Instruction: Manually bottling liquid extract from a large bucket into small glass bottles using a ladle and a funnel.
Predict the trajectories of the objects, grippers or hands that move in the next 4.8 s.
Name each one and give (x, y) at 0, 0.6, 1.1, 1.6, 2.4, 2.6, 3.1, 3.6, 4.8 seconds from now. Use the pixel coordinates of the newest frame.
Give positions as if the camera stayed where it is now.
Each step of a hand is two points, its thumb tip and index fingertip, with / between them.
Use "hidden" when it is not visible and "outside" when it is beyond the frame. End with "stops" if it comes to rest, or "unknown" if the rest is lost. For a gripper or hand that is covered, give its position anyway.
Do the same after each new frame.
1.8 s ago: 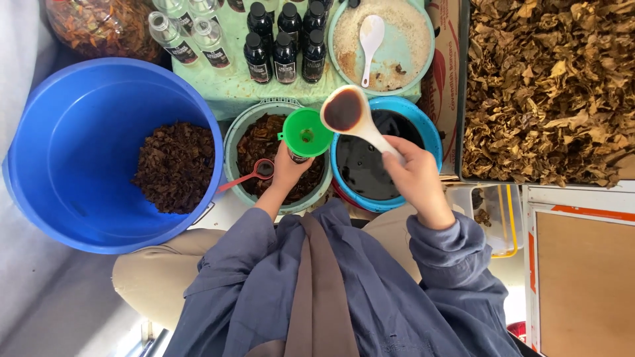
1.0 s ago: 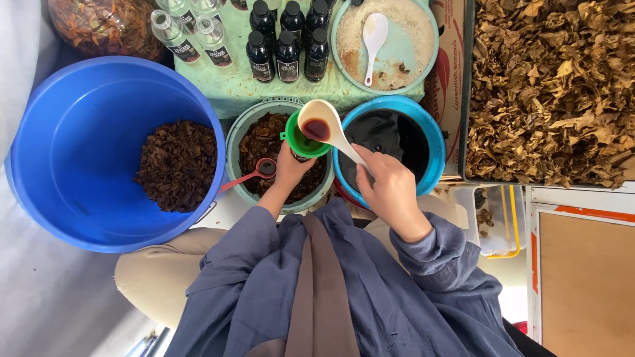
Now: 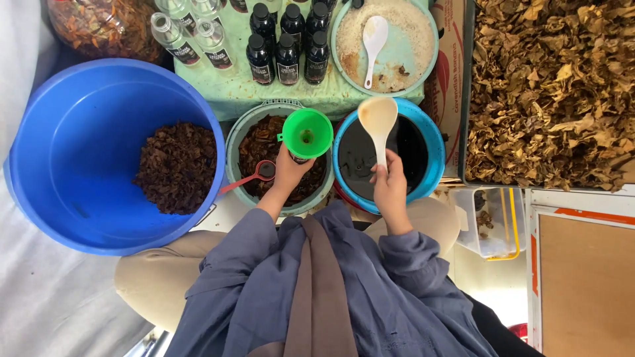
white plastic ladle: (379, 126) (365, 148) (372, 150) (381, 146) (334, 129) (330, 128) (326, 132) (318, 144) (362, 147)
right hand: (383, 166)/(383, 150) (373, 176)/(373, 168) (380, 178)/(375, 170) (394, 178)/(388, 167) (367, 163)/(361, 145) (360, 163)/(355, 142) (358, 167)/(349, 148) (355, 174)/(342, 163) (371, 171)/(369, 161)

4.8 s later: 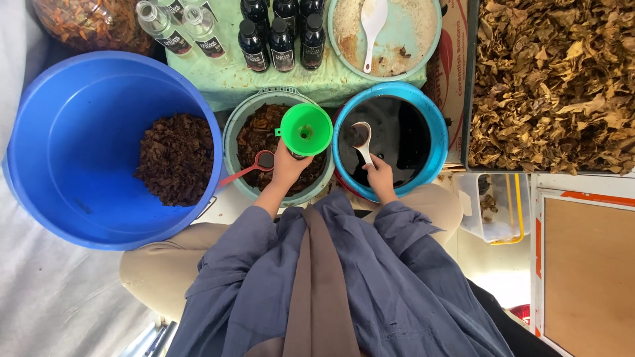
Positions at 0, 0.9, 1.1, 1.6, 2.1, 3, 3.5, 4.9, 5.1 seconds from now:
white plastic ladle: (361, 140) (388, 134) (381, 136) (377, 138) (356, 125) (320, 132) (319, 131) (363, 142) (377, 137)
right hand: (370, 164)/(369, 154) (405, 170)/(402, 154) (400, 172)/(395, 155) (398, 173)/(392, 157) (391, 167)/(381, 147) (357, 166)/(346, 148) (354, 169)/(344, 153) (375, 167)/(374, 158) (390, 166)/(388, 157)

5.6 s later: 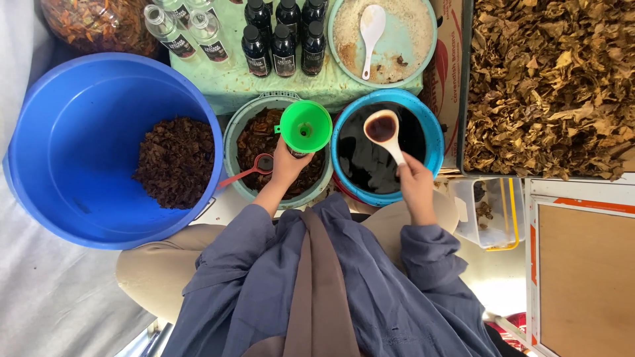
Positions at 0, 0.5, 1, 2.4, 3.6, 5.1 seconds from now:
white plastic ladle: (386, 134) (343, 121) (325, 131) (376, 101) (382, 147) (322, 128)
green plastic funnel: (306, 127) (307, 133) (300, 138) (306, 131) (310, 128) (300, 135)
right hand: (404, 169)/(398, 154) (376, 160)/(371, 138) (358, 163)/(353, 146) (393, 150)/(389, 132) (392, 171)/(390, 166) (355, 168)/(348, 149)

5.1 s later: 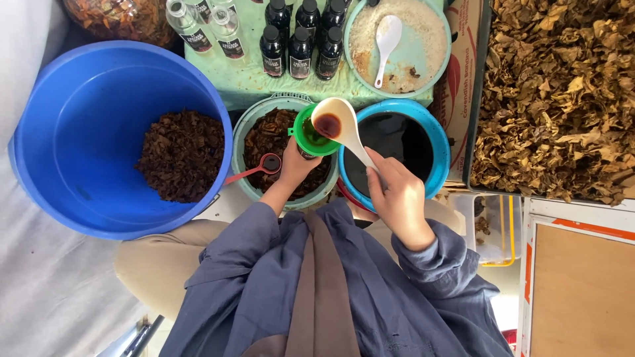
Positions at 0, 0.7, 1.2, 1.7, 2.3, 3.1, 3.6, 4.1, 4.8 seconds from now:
white plastic ladle: (341, 128) (335, 130) (374, 144) (377, 152) (375, 126) (335, 134) (337, 128) (332, 135) (360, 144)
right hand: (371, 169)/(366, 150) (367, 171)/(359, 159) (381, 173)/(380, 163) (388, 178)/(386, 169) (406, 168)/(401, 147) (369, 169)/(361, 154) (372, 172)/(363, 160) (364, 169)/(355, 160) (375, 176)/(370, 157)

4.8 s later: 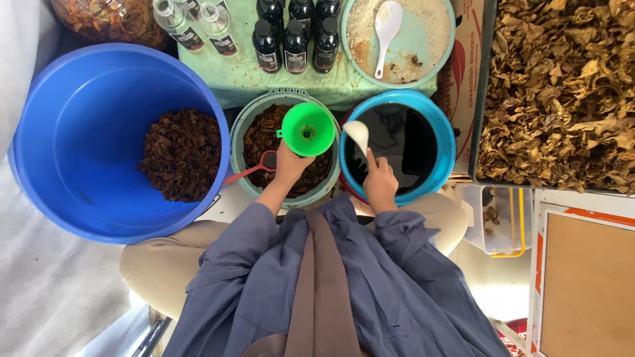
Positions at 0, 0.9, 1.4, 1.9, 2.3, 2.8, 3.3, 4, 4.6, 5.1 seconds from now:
white plastic ladle: (358, 136) (326, 152) (313, 170) stops
green plastic funnel: (308, 129) (304, 126) (299, 129) (290, 130) (288, 132) (317, 116) (357, 69) (348, 61) (344, 69) (344, 69)
small labelled glass bottle: (300, 155) hidden hidden hidden hidden (293, 134) (292, 135) (286, 133) (272, 125) (273, 123)
black bottle cap: hidden hidden outside outside outside outside outside outside outside (389, 13)
left hand: (316, 149)/(297, 124) (311, 148)/(291, 123) (307, 146)/(288, 121) (314, 151)/(294, 122) (316, 151)/(296, 124) (311, 142)/(292, 120) (303, 140)/(290, 114) (302, 138)/(286, 112) (294, 130)/(276, 107) (296, 127)/(275, 108)
right hand: (375, 168)/(369, 149) (347, 171)/(340, 160) (335, 130)/(340, 104) (299, 151)/(277, 91) (297, 159)/(272, 96) (303, 148)/(316, 76) (339, 83)/(380, 41) (348, 40)/(378, 15) outside (379, 19)/(389, 0)

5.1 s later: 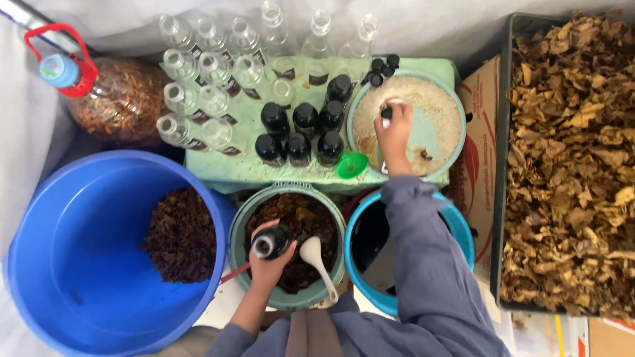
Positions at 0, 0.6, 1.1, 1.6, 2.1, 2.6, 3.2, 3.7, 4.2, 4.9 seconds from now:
small labelled glass bottle: (272, 242) (290, 247) (293, 260) (298, 259) (301, 258) (312, 286) (304, 260) (298, 266) (295, 160) (286, 85)
black bottle cap: (387, 113) (316, 262) (287, 289) (299, 267) (305, 261) (320, 247) (304, 223) (300, 255) (317, 131) (290, 57)
left hand: (296, 243)/(274, 225) (310, 255)/(288, 232) (310, 271)/(293, 243) (313, 275)/(300, 244) (311, 276)/(302, 245) (318, 307)/(312, 258) (320, 282)/(309, 242) (311, 286)/(298, 238) (336, 336)/(343, 329) (336, 327)/(337, 325)
right hand: (378, 118)/(386, 103) (311, 275)/(311, 251) (296, 297)/(276, 287) (304, 288)/(287, 256) (304, 276)/(295, 253) (301, 312)/(299, 298) (279, 250)/(280, 259) (291, 270)/(286, 247) (311, 147)/(302, 125) (289, 71)/(283, 51)

